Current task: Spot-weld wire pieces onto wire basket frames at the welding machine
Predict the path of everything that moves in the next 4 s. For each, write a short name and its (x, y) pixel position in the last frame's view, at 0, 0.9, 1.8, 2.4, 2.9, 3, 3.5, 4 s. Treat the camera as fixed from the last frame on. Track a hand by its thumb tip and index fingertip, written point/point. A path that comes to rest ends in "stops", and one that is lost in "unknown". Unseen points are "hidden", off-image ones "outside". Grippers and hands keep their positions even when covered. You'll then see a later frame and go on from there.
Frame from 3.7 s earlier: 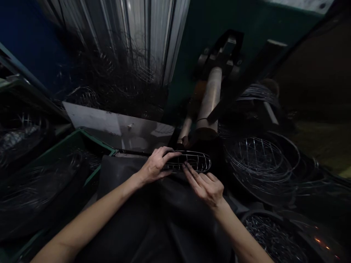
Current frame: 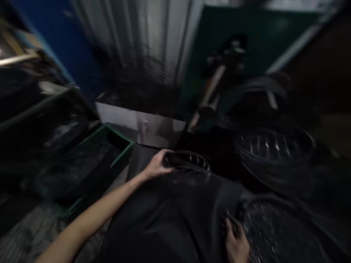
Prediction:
round wire basket frame: (186, 164) (193, 167) (193, 165) (192, 166) (198, 163) (197, 162) (200, 159) (200, 153)
short bent wire piece: hidden (196, 165) (193, 163) (195, 163) (198, 160) (198, 159) (200, 155) (200, 150)
left hand: (176, 171)/(178, 158) (179, 172)/(186, 157) (177, 169)/(184, 154) (176, 171)/(183, 155) (180, 168)/(187, 153) (179, 168)/(186, 153) (182, 164)/(189, 149) (183, 159)/(190, 144)

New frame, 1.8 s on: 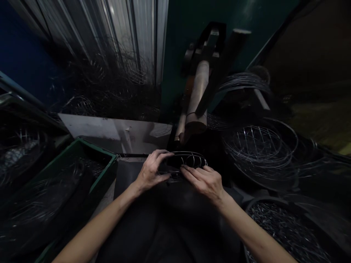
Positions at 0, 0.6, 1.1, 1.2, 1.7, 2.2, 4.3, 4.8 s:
round wire basket frame: (183, 164) (182, 165) (187, 161) (186, 160) (188, 157) (187, 151) (181, 167) (180, 165)
short bent wire piece: (182, 162) (184, 162) (186, 158) (186, 158) (188, 154) (187, 149) hidden hidden
left hand: (168, 171)/(173, 155) (167, 173)/(172, 156) (171, 169)/(175, 153) (170, 169)/(174, 153) (172, 164)/(177, 149) (172, 159)/(177, 144) (170, 169)/(172, 154) unknown
right hand: (189, 172)/(180, 169) (188, 175)/(180, 170) (189, 172)/(183, 168) (188, 172)/(182, 168) (190, 167)/(184, 164) (190, 161)/(184, 160) (225, 212)/(223, 208) (246, 219)/(248, 214)

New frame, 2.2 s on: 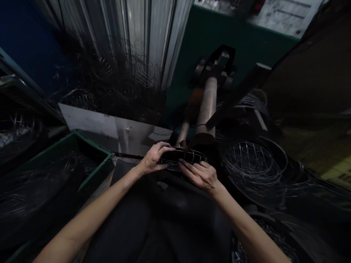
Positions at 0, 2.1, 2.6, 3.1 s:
round wire basket frame: (183, 158) (175, 173) (175, 171) (174, 170)
left hand: (167, 164)/(174, 150) (164, 174)/(168, 159) unknown
right hand: (185, 168)/(179, 166) (213, 224)/(210, 219) (233, 232)/(235, 228) (188, 193)/(184, 187)

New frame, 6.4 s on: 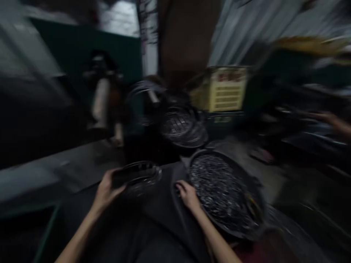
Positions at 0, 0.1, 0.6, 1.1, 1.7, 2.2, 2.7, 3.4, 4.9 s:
round wire basket frame: (136, 178) (149, 174) (154, 171) (154, 166) (151, 166) (153, 170) (153, 169) (154, 165) (153, 156)
short bent wire piece: hidden hidden hidden hidden hidden (182, 174) (153, 163) (152, 162) (151, 155)
left hand: (131, 182)/(132, 166) (133, 184)/(133, 167) (144, 182)/(145, 164) (145, 178)/(145, 160) (141, 178)/(140, 160) (138, 179)/(139, 162) (142, 180)/(142, 162) (143, 179)/(144, 161) (143, 170)/(143, 154)
right hand: (169, 186)/(167, 187) (174, 185)/(171, 185) (157, 176)/(151, 170) (160, 166)/(155, 166) (179, 162)/(170, 162) (188, 180)/(183, 173) (157, 170)/(150, 169) (158, 168)/(152, 171) (157, 163)/(152, 163)

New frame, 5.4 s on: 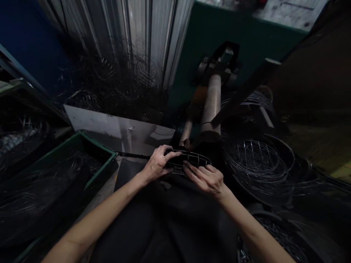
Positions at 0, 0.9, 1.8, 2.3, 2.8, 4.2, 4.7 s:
round wire basket frame: (188, 161) (152, 139) (156, 177) (161, 181) (167, 186) (184, 173) (185, 172)
short bent wire piece: hidden hidden hidden hidden (249, 237) (184, 167) (187, 166)
right hand: (189, 171)/(184, 168) (172, 170)/(168, 161) unknown

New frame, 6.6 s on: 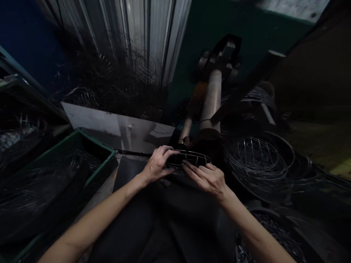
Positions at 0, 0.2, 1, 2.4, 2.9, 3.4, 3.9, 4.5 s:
round wire basket frame: (188, 161) (189, 161) (187, 153) (143, 164) (148, 177) (182, 139) (158, 162) (157, 168)
short bent wire piece: (185, 158) (187, 157) (187, 150) hidden hidden hidden hidden hidden
left hand: (172, 167)/(179, 153) (174, 167)/(179, 152) (175, 159)/(180, 146) (125, 171)/(129, 151) (139, 172)/(143, 156) (157, 131)/(161, 142) (151, 133)/(160, 146) (153, 141)/(167, 148)
right hand: (190, 170)/(182, 167) (190, 170)/(183, 166) (190, 164)/(182, 159) (174, 159)/(172, 158) (183, 173)/(184, 168) (212, 162)/(208, 162) (215, 165)/(210, 160) (190, 153)/(192, 152)

